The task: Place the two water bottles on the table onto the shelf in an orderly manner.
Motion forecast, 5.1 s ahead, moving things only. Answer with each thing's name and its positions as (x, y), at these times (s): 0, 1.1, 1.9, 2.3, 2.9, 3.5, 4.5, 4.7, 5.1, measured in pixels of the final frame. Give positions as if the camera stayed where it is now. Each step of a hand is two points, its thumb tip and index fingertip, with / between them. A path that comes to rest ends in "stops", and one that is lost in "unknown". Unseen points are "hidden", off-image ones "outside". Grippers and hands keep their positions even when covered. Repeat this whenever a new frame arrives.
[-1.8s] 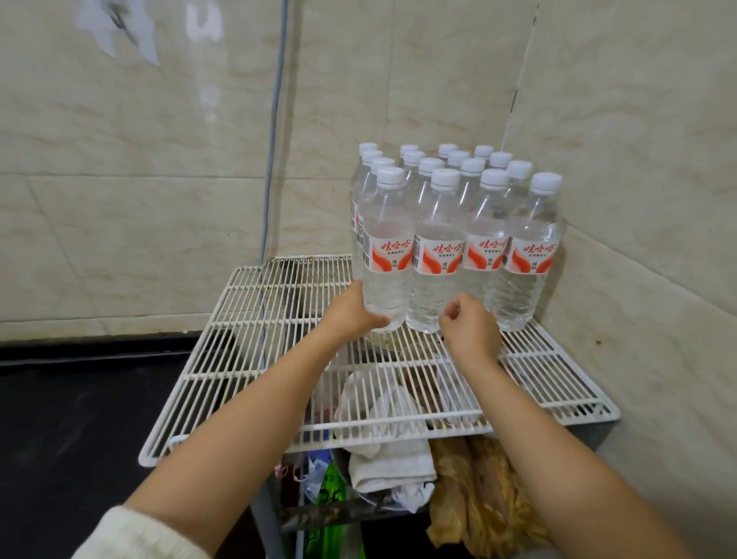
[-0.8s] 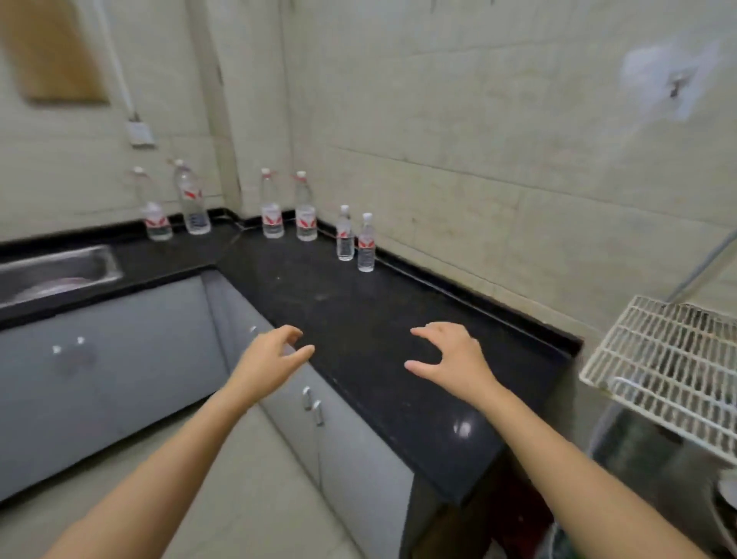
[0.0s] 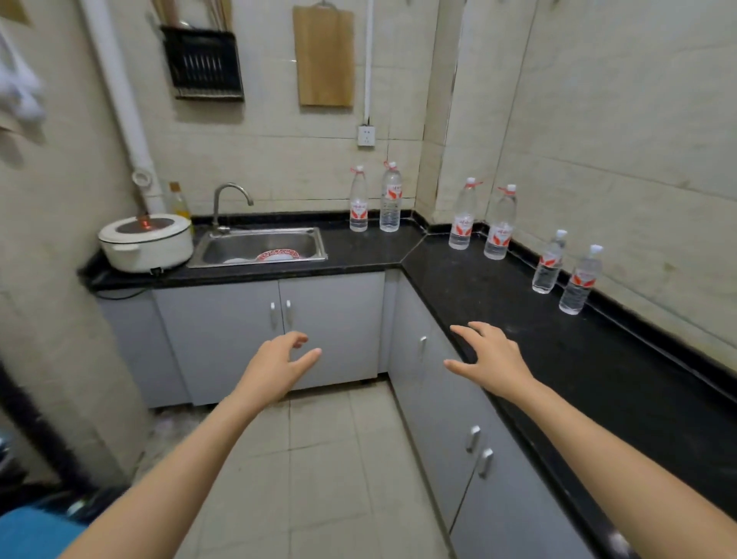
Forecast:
small water bottle with white cap: (549, 263) (549, 263) (549, 263) (549, 263) (553, 265) (523, 278) (547, 440) (611, 519) outside
small water bottle with white cap: (582, 281) (582, 281) (582, 281) (582, 281) (578, 277) (550, 300) (487, 555) outside outside
left hand: (319, 346)/(308, 334) (394, 239)/(395, 239) (492, 256)/(493, 256) (517, 274)/(517, 261) (554, 272)/(555, 262) (519, 285)/(527, 276) (511, 451)/(563, 464) (569, 538)/(634, 547) outside
right hand: (444, 358)/(451, 322) (471, 263)/(483, 251) (560, 291)/(586, 287) (566, 286)/(602, 283) (563, 274)/(586, 268) (534, 293)/(561, 291) (487, 503)/(517, 558) outside unknown

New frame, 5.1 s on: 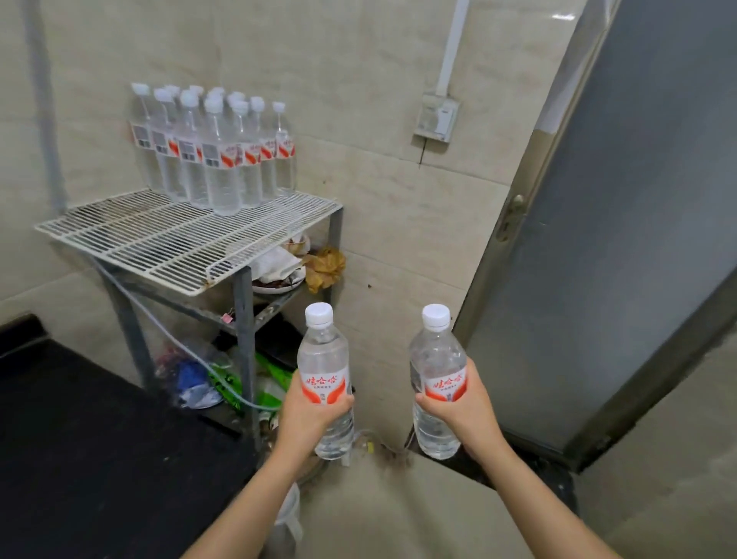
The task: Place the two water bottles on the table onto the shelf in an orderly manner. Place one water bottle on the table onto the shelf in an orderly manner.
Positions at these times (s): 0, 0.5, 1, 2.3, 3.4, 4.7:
small water bottle with white cap: (326, 382) (342, 327) (348, 244) (279, 161) (282, 161) hidden
small water bottle with white cap: (438, 382) (437, 323) (404, 237) (307, 157) (303, 158) hidden
left hand: (350, 402)/(327, 376) (366, 340)/(342, 325) (378, 249)/(343, 241) (300, 178)/(267, 154) (292, 190)/(263, 170) outside
right hand: (415, 400)/(438, 363) (420, 333)/(435, 308) (393, 247)/(401, 222) (299, 164)/(303, 141) (304, 180)/(313, 161) outside

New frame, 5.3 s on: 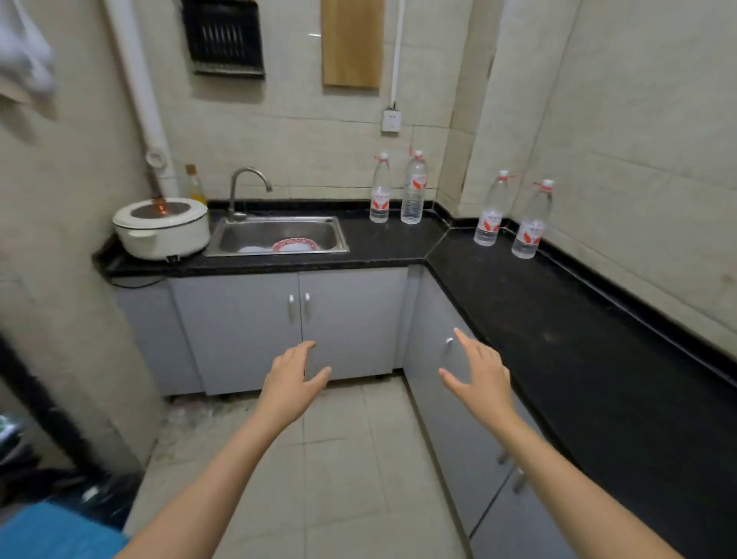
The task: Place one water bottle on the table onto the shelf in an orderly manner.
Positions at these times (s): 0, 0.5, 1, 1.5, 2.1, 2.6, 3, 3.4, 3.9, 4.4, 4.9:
large water bottle with red handle: (380, 190) (380, 190) (380, 190) (380, 190) (380, 190) (380, 190) (378, 188) (377, 189) (372, 197) (373, 205) (382, 218)
left hand: (328, 365)/(312, 339) (337, 284)/(324, 269) (338, 237)/(327, 230) (336, 229)/(330, 223) (353, 209)/(348, 204) (356, 219)/(350, 217) (373, 205)/(361, 197) (382, 198)/(371, 192) (381, 203)/(371, 199) (379, 211)/(369, 204) (374, 226)/(377, 223)
right hand: (440, 366)/(457, 325) (418, 279)/(429, 247) (400, 233)/(408, 209) (392, 225)/(399, 208) (389, 204)/(396, 194) (386, 209)/(394, 202) (373, 182)/(385, 173) (372, 182)/(378, 171) (370, 184)/(374, 176) (370, 192)/(375, 185) (366, 200)/(383, 198)

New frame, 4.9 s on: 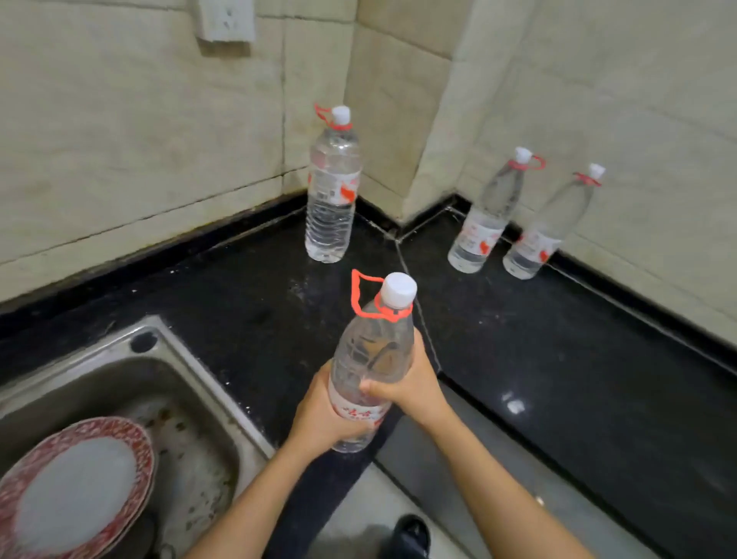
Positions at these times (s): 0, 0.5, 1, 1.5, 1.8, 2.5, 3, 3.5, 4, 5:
large water bottle with red handle: (372, 363) outside hidden hidden hidden hidden hidden hidden hidden hidden
left hand: (386, 422)/(356, 370) outside/(645, 558) outside unknown
right hand: (358, 386)/(377, 328) outside unknown

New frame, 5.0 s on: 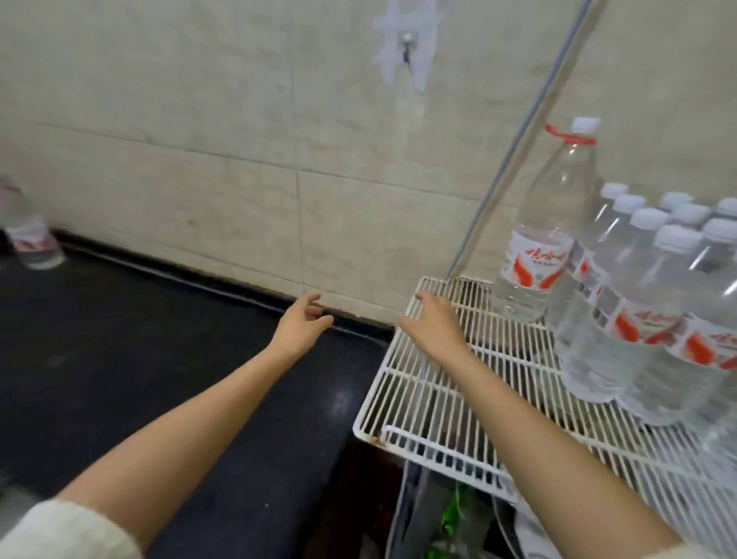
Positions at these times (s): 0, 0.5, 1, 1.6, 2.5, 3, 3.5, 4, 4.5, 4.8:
left hand: (331, 316)/(320, 295) (31, 456)/(12, 423) unknown
right hand: (398, 316)/(416, 293) (190, 439)/(199, 371) outside outside outside outside outside outside outside outside

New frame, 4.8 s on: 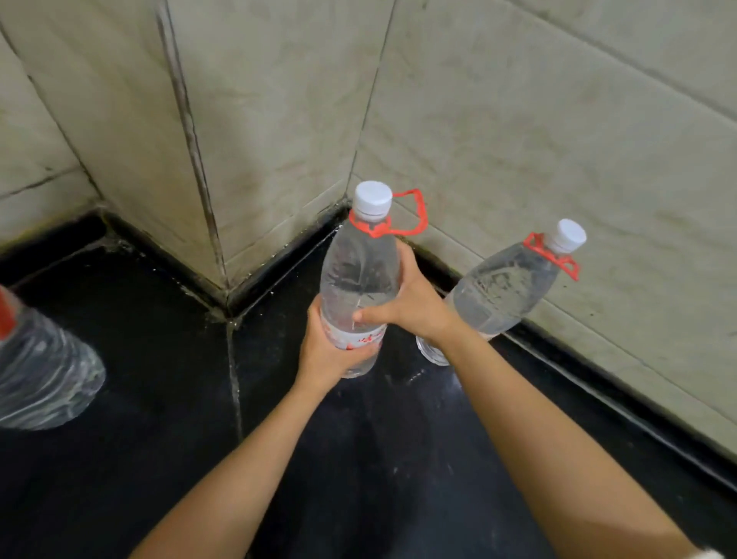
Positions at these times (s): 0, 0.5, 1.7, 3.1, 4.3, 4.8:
large water bottle with red handle: (359, 280) (366, 314) outside hidden hidden hidden
left hand: (377, 350)/(331, 296) (375, 389)/(338, 323) unknown
right hand: (354, 323)/(372, 250) (354, 354)/(387, 278) unknown

